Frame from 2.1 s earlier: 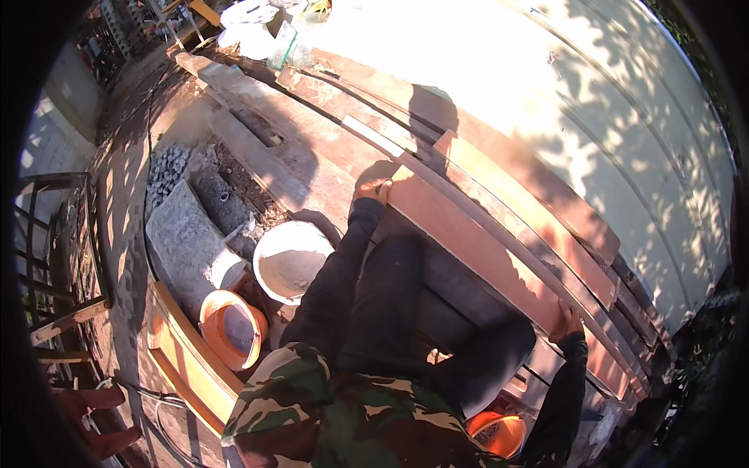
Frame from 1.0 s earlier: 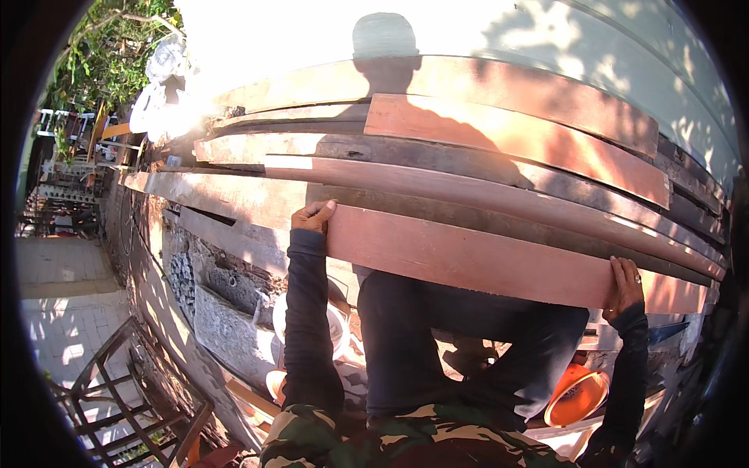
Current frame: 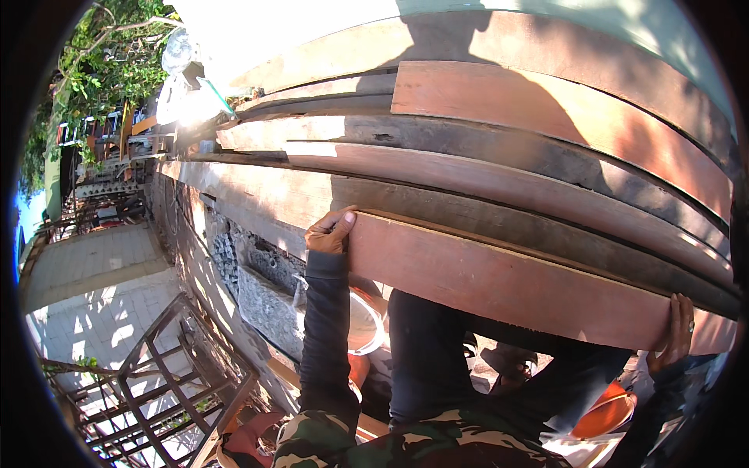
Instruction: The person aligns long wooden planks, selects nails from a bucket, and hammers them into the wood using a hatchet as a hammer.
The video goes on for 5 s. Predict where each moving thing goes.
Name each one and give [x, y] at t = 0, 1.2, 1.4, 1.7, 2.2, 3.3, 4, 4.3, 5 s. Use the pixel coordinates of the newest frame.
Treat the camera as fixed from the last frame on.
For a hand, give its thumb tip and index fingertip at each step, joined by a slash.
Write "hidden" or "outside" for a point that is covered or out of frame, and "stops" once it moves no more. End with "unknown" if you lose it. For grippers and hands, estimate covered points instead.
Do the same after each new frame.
long reddish plywood strip: [538, 298] [625, 275] [635, 274] [640, 228] [670, 261] [650, 326] [598, 290] [581, 288] [636, 288]
left hand: [349, 214]/[351, 210] [409, 249]/[406, 206] [405, 254]/[432, 208] [382, 192]/[390, 176] [407, 209]/[361, 204] [385, 319]/[384, 291] [360, 231]/[334, 212] [357, 228]/[351, 217] [354, 225]/[357, 215]
right hand: [664, 343]/[679, 297] [608, 374]/[634, 368] [633, 347]/[651, 341] [618, 345]/[635, 335] [662, 321]/[659, 305] [639, 328]/[641, 328] [655, 316]/[653, 316] [657, 324]/[654, 323] [656, 314]/[653, 310]

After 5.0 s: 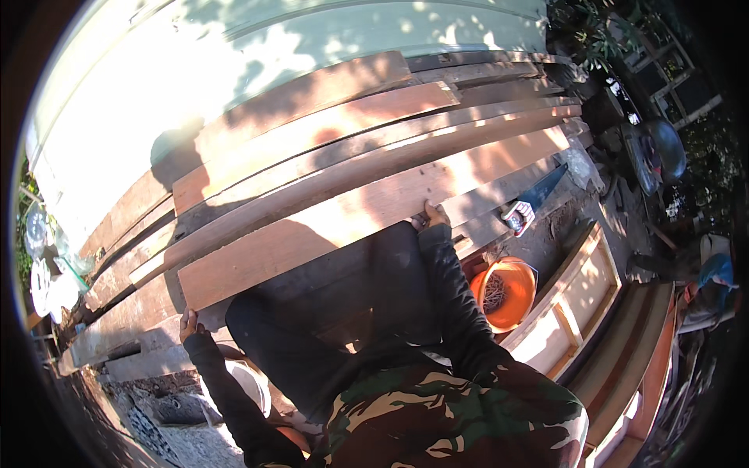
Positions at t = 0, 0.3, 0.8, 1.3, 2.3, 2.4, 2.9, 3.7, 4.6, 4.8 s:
long reddish plywood strip: [386, 201] [391, 193] [391, 182] [423, 53] [315, 168] [314, 177] [334, 229] [335, 191] [318, 181] [335, 197]
left hand: [191, 308]/[192, 303] [182, 303]/[186, 300] [183, 300]/[187, 297] [258, 262]/[257, 261] [186, 327]/[192, 320] [186, 331]/[192, 324] [218, 291]/[222, 291] [209, 295]/[217, 293] [199, 318]/[204, 315] [173, 311]/[172, 316]
right hand: [428, 200]/[426, 201] [422, 200]/[419, 203] [432, 193]/[435, 187] [585, 9]/[569, 2] [371, 150]/[398, 154] [371, 159]/[398, 162] [374, 206]/[388, 200] [371, 193]/[369, 176] [406, 185]/[401, 181] [417, 195]/[409, 192]

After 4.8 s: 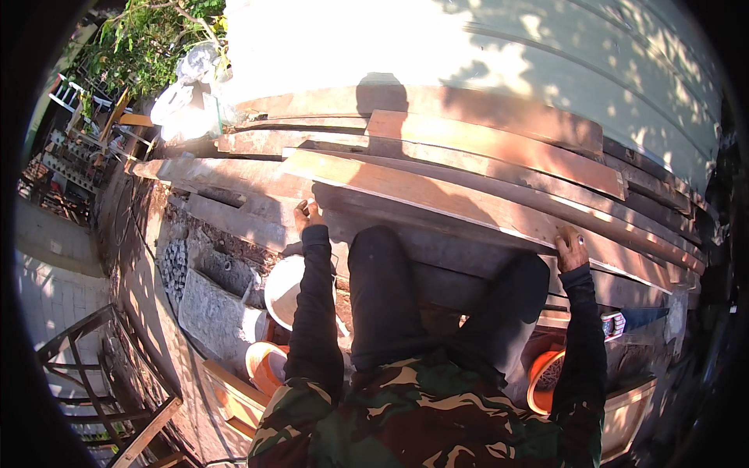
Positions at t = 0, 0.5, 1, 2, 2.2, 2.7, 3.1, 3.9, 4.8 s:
long reddish plywood strip: [491, 212] [497, 223] [484, 251] [490, 257] [508, 260] [513, 265] [510, 244] [513, 224] [513, 224]
wooden-handled hatchet: [554, 318] [554, 318] [554, 318] [554, 318] [554, 318] [554, 318] [554, 318] [554, 318] [547, 338]
handful of nails: hidden hidden hidden hidden hidden hidden hidden [438, 327] [436, 308]
left hand: [312, 199]/[305, 202] [288, 174]/[275, 175] [320, 214]/[308, 218] [332, 184]/[329, 183] [323, 188]/[322, 187] [318, 183]/[320, 182] [313, 170]/[309, 168] [444, 305]/[452, 306] [439, 294]/[448, 290]
right hand: [563, 247]/[560, 240] [552, 260]/[562, 214] [598, 271]/[598, 234] [600, 269]/[600, 232] [598, 266]/[598, 230] [595, 270]/[596, 234] [595, 301]/[611, 285] [522, 322]/[531, 309] [537, 348]/[544, 336]

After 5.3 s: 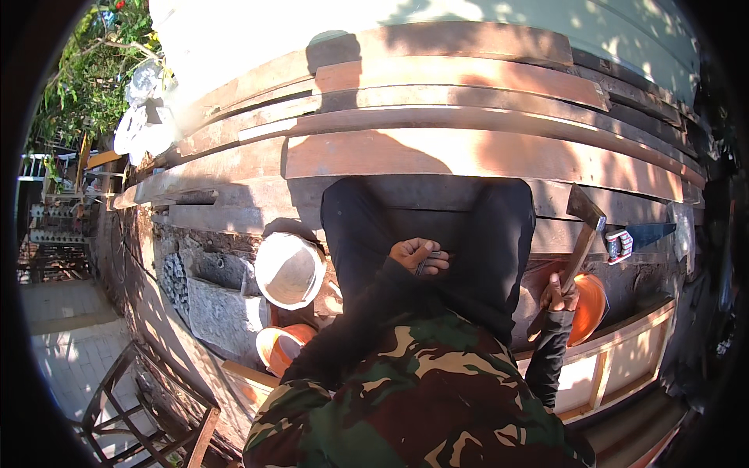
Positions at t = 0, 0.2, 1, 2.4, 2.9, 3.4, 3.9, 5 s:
long reddish plywood strip: [491, 153] [491, 153] [491, 153] [438, 218] [433, 218] [435, 213] [442, 230] [468, 190]
wooden-handled hatchet: [580, 243] [508, 197] [401, 212] [426, 139] [421, 133] [422, 133] [422, 135] [429, 135]
handful of nails: [426, 262] [443, 252] [414, 262] [277, 164] [275, 165] [272, 165] [270, 164] [393, 259]
left hand: [432, 243]/[436, 246] [442, 237]/[446, 242] [425, 268]/[430, 262] [290, 153]/[291, 152] [289, 154]/[291, 156] [280, 158]/[279, 159] [263, 160]/[272, 153] [387, 242]/[397, 240]
right hand: [554, 275]/[553, 281] [487, 248]/[487, 246] [419, 252]/[437, 256] [462, 176]/[462, 129] [456, 168]/[460, 127] [462, 174]/[459, 130] [462, 177]/[459, 131] [461, 182]/[458, 129]

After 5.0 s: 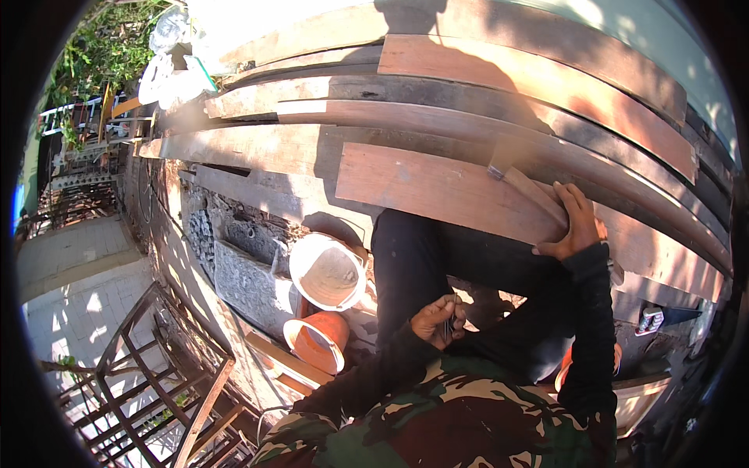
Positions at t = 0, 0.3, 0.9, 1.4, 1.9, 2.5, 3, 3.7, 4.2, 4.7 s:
long reddish plywood strip: [532, 213] [553, 208] [561, 223] [580, 225] [570, 227] [563, 228] [565, 232] [541, 211] [547, 207] [548, 195]
wooden-handled hatchet: [527, 187] [526, 177] [526, 175] [531, 174] [489, 182] [415, 168] [445, 140] [448, 121] [461, 116] [459, 119]
handful of nails: [448, 324] [440, 297] [344, 160] hidden hidden hidden hidden hidden hidden hidden
left hand: [447, 304]/[457, 301] [433, 284]/[439, 282] [359, 148]/[353, 147] [374, 143]/[367, 140] [377, 144]/[372, 143] [379, 144]/[374, 141] [383, 138]/[374, 135] [322, 157]/[330, 149] [366, 135]/[369, 131] [370, 128]/[369, 122]
right hand: [542, 251]/[559, 185] [544, 245]/[561, 182] [541, 241]/[559, 176] [541, 232]/[566, 175] [492, 216]/[497, 210] [444, 210]/[446, 180] [459, 192]/[470, 169] [465, 175]/[479, 151] [473, 177]/[488, 153] [473, 171]/[490, 145]

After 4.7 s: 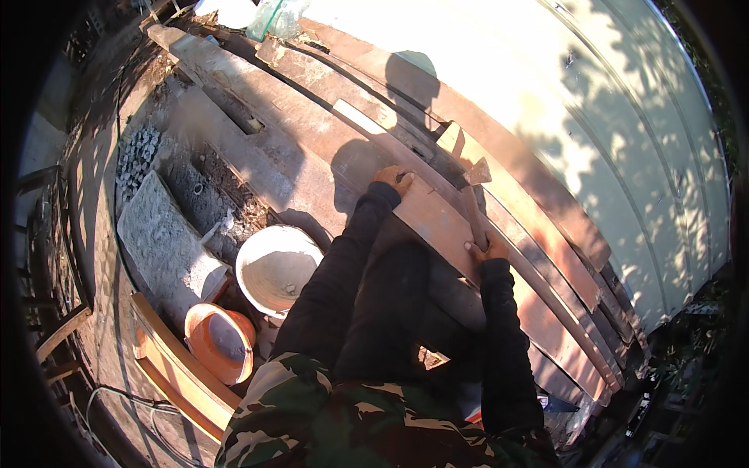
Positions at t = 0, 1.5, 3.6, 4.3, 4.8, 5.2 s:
wooden-handled hatchet: [474, 208] [507, 216] [439, 225] [546, 253] [445, 222] [458, 238]
right hand: [467, 246]/[483, 235] [475, 254]/[488, 242] [433, 268]/[443, 267] [476, 267]/[472, 264] [444, 268]/[451, 265] [458, 274]/[459, 284]

